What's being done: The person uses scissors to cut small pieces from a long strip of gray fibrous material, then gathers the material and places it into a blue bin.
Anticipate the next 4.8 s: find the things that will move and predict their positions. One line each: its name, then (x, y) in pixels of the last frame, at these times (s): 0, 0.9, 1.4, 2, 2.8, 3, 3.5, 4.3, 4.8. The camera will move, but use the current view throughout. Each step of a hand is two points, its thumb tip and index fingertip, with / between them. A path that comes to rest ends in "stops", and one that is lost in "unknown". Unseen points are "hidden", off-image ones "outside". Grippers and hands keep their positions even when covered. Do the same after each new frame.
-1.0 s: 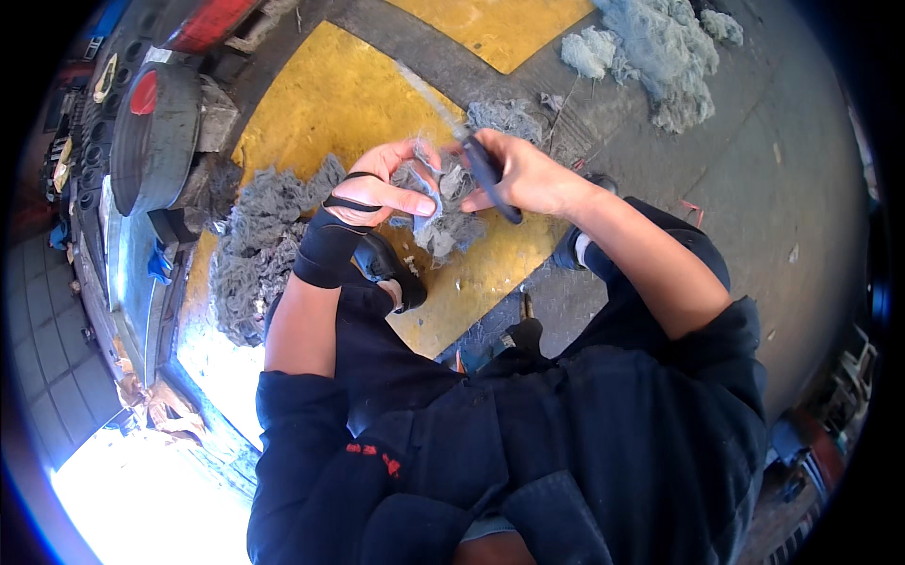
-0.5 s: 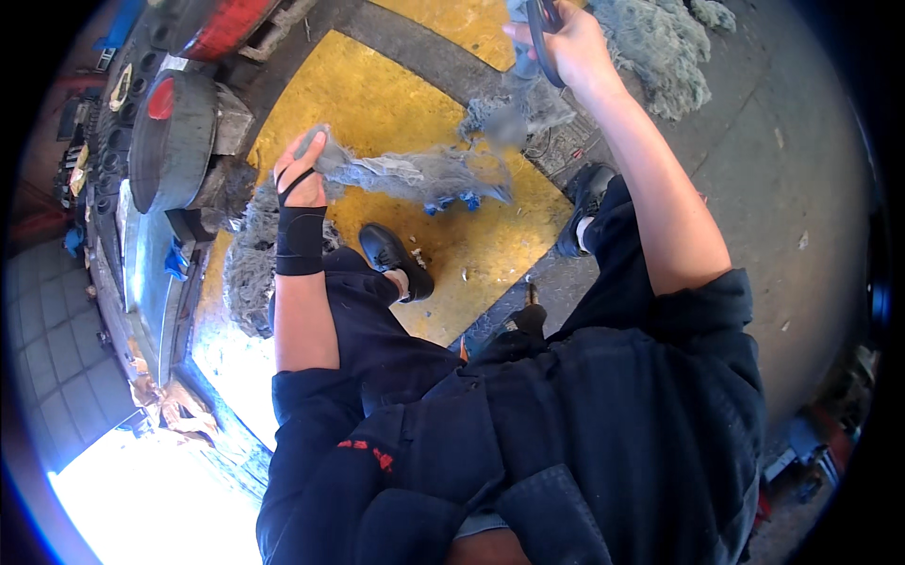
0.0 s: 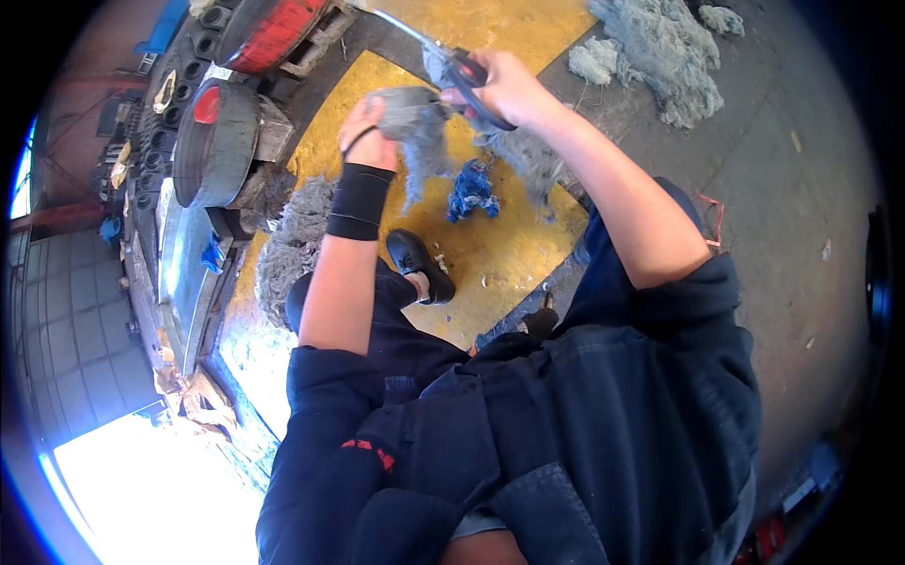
black-handled scissors: (450, 61) (503, 58) (533, 60) (647, 65) (693, 88) (683, 85) (597, 72) (584, 29) hidden
long gray fiber strip: (419, 130) (332, 162) (278, 267) hidden hidden hidden hidden hidden hidden
blue fiber clump: (472, 191) (472, 191) (472, 191) (472, 191) (514, 114) (515, 118) (388, 130) (281, 387) (311, 396)
loose gray fiber clump: (526, 155) (526, 155) (526, 155) (526, 155) (533, 128) (540, 134) (408, 131) (290, 368) (300, 379)
left hand: (380, 98)/(390, 88) (265, 160)/(255, 167) (281, 336)/(269, 333) (452, 197)/(414, 169) (544, 158)/(530, 114) (528, 154)/(529, 127) (396, 155)/(390, 132) (310, 371)/(294, 368) (340, 377)/(324, 372)
right hand: (442, 98)/(457, 81) (456, 65)/(478, 78) (482, 62)/(502, 87) (597, 11)/(582, 39) (632, 20)/(597, 48) (621, 17)/(588, 50) (540, 28)/(530, 66) (543, 11)/(549, 37) (701, 117)/(691, 131)

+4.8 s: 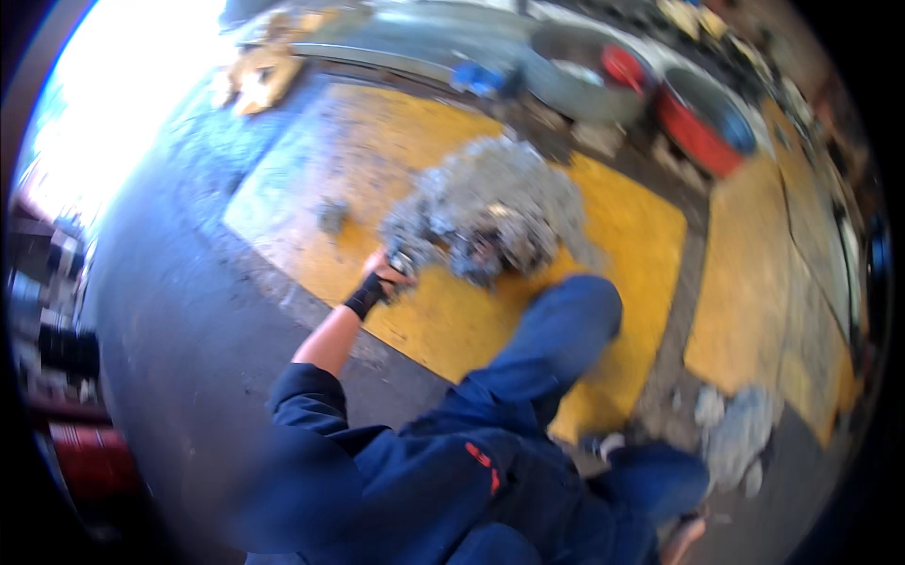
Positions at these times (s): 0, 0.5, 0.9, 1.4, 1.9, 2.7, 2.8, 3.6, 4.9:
black-handled scissors: hidden hidden hidden (591, 490) (643, 495) (698, 499) (698, 499) hidden hidden
blue fiber clump: (400, 258) (445, 238) (485, 220) (528, 202) stops
loose gray fiber clump: (407, 233) (466, 142) hidden hidden hidden hidden hidden hidden hidden
small gray fiber tuft: (331, 216) (331, 216) (331, 216) (331, 216) (331, 216) (331, 216) (331, 216) (331, 216) (333, 234)
left hand: (416, 279)/(407, 253) (454, 157)/(453, 150) (449, 205)/(446, 183) (449, 191)/(443, 166) (353, 282)/(373, 258) (394, 388)/(396, 383) (337, 410)/(336, 412) (348, 262)/(333, 246) (332, 236)/(328, 233)
right hand: (706, 494)/(696, 491) (619, 480)/(606, 487) (556, 527)/(541, 539) (592, 482)/(578, 495) (638, 490)/(636, 503) (631, 515)/(626, 517) (649, 464)/(645, 471) (611, 249)/(624, 240) (597, 242)/(602, 238)

